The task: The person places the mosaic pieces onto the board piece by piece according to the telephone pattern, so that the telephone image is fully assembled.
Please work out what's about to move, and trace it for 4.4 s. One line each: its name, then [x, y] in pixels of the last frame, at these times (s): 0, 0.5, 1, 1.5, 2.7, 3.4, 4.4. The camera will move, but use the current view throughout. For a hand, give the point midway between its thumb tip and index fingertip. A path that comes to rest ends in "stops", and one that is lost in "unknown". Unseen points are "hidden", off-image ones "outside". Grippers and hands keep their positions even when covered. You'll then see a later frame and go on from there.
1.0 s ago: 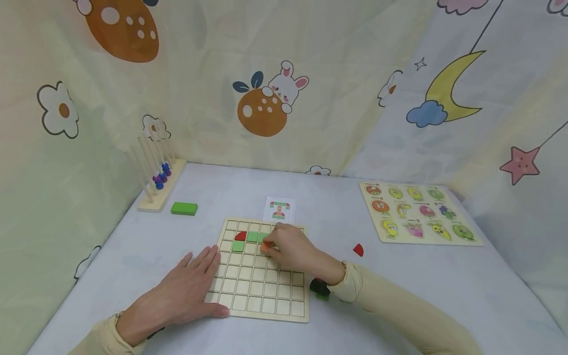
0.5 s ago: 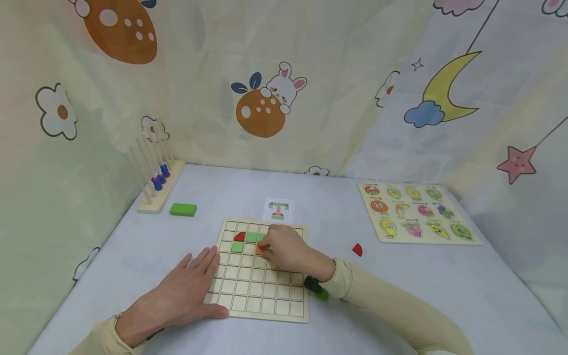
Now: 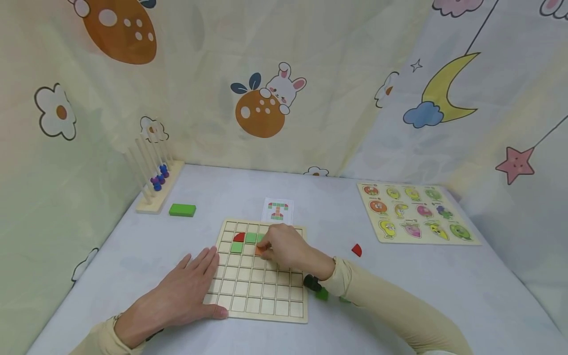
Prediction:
orange square tile: hidden hidden [324, 270] [325, 267] [320, 260] [259, 257] [257, 262]
right hand: [258, 253] [265, 252] [318, 263] [327, 271] [319, 264] [259, 260] [260, 268]

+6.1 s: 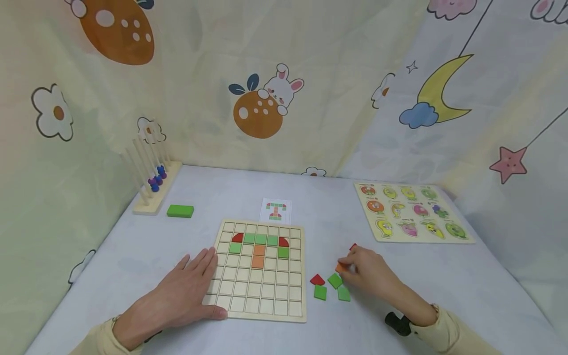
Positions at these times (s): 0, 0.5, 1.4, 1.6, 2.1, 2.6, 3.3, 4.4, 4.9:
orange square tile: [341, 268] [340, 267] [336, 263] [330, 258] [272, 263] [254, 275] stops
right hand: [342, 271] [341, 271] [338, 266] [330, 261] [273, 266] [257, 281] [255, 280] [315, 259] [353, 252]

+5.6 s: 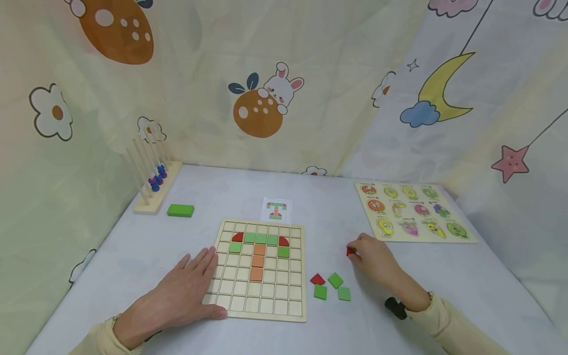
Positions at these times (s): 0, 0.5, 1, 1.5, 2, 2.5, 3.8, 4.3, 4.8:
red quarter-circle tile: [351, 251] [345, 253] [333, 251] [291, 257] [272, 271] [268, 275] stops
right hand: [351, 256] [348, 258] [333, 257] [291, 262] [273, 279] [266, 278] [271, 274] [309, 269] [324, 279]

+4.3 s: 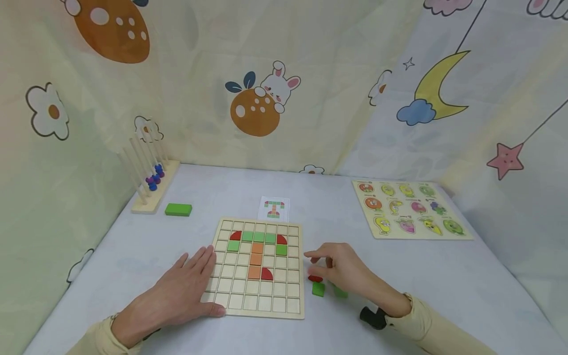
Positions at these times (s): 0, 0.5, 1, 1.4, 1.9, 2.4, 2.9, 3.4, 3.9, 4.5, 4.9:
red quarter-circle tile: [315, 278] [315, 278] [314, 273] [314, 273] [314, 273] [313, 271] [290, 264] [249, 265] [242, 273] stops
right hand: [307, 266] [322, 277] [317, 280] [312, 277] [314, 277] [315, 276] [291, 269] [248, 270] [240, 278] stops

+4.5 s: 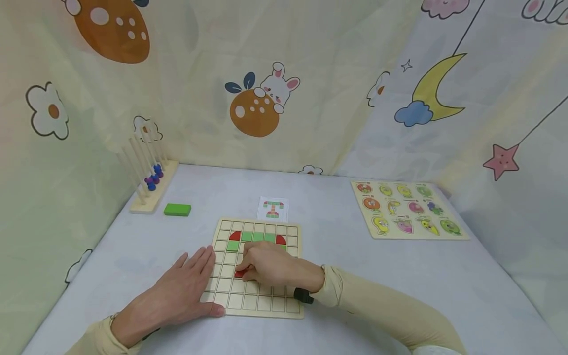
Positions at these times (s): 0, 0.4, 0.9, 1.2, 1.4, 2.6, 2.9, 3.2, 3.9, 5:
green square tile: hidden hidden hidden hidden hidden [331, 278] [330, 278] [329, 275] [286, 265] [239, 285]
right hand: [239, 277] [239, 277] [239, 276] [241, 276] [250, 270] [331, 281] [330, 280] [329, 278] [287, 270] [242, 296]

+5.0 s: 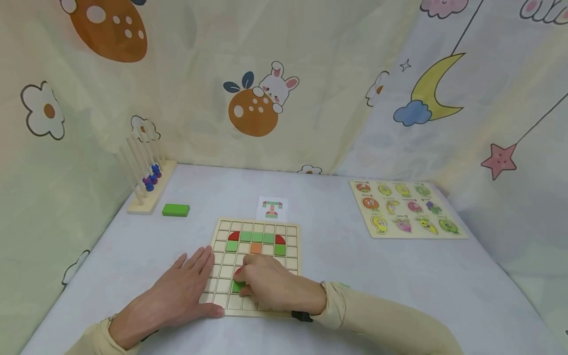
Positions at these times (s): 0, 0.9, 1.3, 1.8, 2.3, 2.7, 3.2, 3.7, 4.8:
green square tile: [315, 292] [315, 292] [315, 292] [315, 292] [315, 292] [315, 292] [315, 288] [315, 287] [255, 287]
right hand: [241, 296] [235, 291] [234, 291] [240, 285] [291, 272] [320, 287] [316, 291] [316, 292] [254, 290]

